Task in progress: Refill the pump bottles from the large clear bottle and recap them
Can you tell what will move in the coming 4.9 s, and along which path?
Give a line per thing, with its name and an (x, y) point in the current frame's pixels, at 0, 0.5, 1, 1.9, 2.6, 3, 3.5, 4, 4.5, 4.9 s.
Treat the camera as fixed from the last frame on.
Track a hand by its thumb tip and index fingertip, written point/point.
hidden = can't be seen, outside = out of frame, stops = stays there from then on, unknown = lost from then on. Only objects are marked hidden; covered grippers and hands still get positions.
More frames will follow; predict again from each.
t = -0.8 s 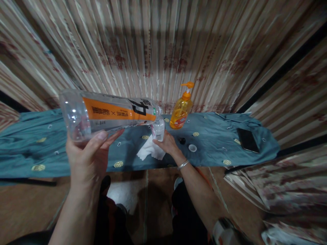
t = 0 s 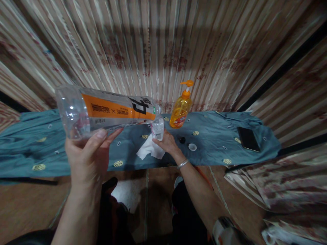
left hand: (113, 131)/(89, 120) (113, 133)/(88, 121) (112, 134)/(84, 119) (114, 133)/(87, 117) (116, 130)/(92, 120) (116, 129)/(91, 119) (116, 129)/(89, 115) (114, 126)/(87, 111) (116, 126)/(88, 110) (114, 128)/(89, 114)

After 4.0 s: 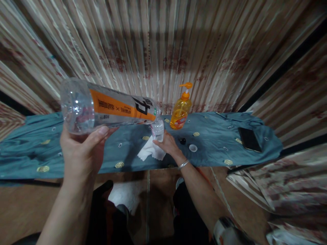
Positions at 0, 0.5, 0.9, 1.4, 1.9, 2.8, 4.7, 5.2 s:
large clear bottle with orange label: (108, 108) (108, 107) (108, 109) (108, 106) (107, 104) (108, 101) hidden hidden
left hand: (115, 128)/(89, 113) (117, 128)/(90, 112) (115, 130)/(91, 116) (116, 124)/(99, 116) (116, 122)/(97, 114) (117, 118)/(92, 105) unknown

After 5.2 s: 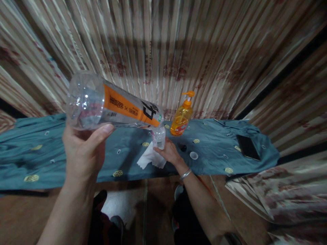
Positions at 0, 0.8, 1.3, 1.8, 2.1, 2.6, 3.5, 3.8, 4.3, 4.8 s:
large clear bottle with orange label: hidden (113, 102) (113, 100) (112, 98) (113, 97) (113, 95) (112, 94) (112, 92) (113, 89) (113, 88)

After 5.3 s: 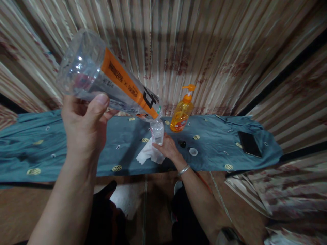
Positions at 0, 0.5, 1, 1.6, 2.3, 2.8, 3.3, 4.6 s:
large clear bottle with orange label: (108, 78) (108, 76) (108, 77) (108, 77) (108, 76) (107, 75) (105, 73) (106, 71)
left hand: (112, 102)/(95, 91) (113, 101)/(95, 86) (113, 101)/(96, 97) (113, 100)/(94, 86) (112, 104)/(98, 92) (111, 100)/(94, 87) (107, 99)/(93, 85) (109, 94)/(94, 83)

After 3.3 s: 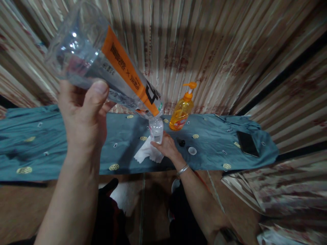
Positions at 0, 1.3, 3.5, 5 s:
large clear bottle with orange label: (104, 64) (104, 61) hidden (119, 131)
left hand: (105, 93)/(90, 77) (108, 87)/(91, 75) unknown

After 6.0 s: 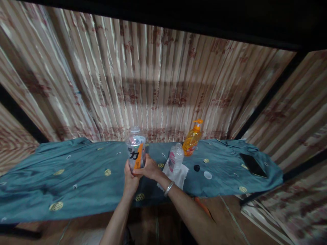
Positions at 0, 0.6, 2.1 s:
large clear bottle with orange label: (136, 150) (133, 156) (129, 156)
right hand: (133, 173)/(139, 158) (130, 176)/(141, 157) (195, 173)/(191, 167)

